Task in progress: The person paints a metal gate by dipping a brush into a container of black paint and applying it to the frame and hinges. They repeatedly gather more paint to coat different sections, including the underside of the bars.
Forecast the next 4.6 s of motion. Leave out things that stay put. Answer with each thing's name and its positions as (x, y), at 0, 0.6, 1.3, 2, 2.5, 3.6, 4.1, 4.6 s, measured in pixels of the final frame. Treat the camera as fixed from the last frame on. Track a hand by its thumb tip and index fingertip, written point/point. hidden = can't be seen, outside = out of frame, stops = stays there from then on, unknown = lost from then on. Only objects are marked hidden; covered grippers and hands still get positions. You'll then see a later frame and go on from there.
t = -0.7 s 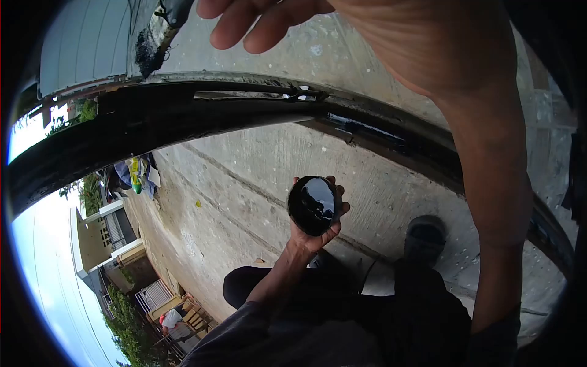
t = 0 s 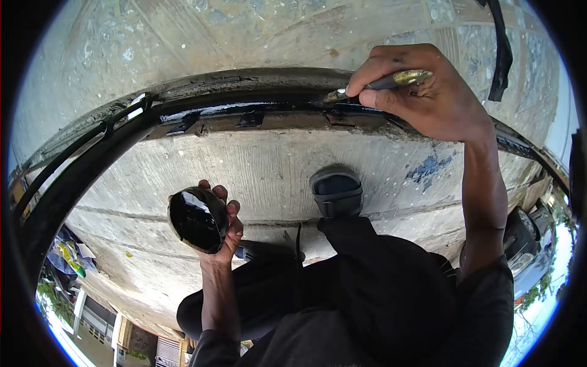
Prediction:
small round container of black paint: (198, 220) (249, 187) (257, 183) (280, 150) (288, 141) (229, 229) stops
paintbrush with gray and yellow handle: (376, 85) (336, 163) (307, 207) (373, 132) (422, 107) (375, 81) (380, 92) (389, 69)
left hand: (174, 205)/(201, 180) (202, 169)/(249, 151) (207, 166)/(255, 152) (218, 133)/(273, 112) (234, 121)/(283, 106) (189, 202)/(232, 183) unknown
right hand: (363, 96)/(358, 93) (359, 167)/(350, 145) (308, 227)/(289, 207) (410, 141)/(398, 115) (452, 119)/(445, 101) (367, 90)/(358, 85) (371, 107)/(362, 101) (386, 72)/(375, 72)

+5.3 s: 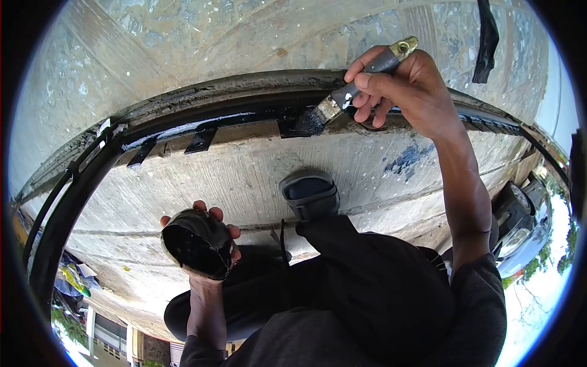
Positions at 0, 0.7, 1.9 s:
small round container of black paint: (196, 244) (198, 245) (198, 257)
paintbrush with gray and yellow handle: (356, 87) (341, 90) (221, 115)
left hand: (163, 219)/(195, 201) (165, 221)/(196, 202) (163, 236)/(190, 218)
right hand: (361, 77)/(352, 79) (340, 95)/(330, 92) (219, 121)/(211, 123)

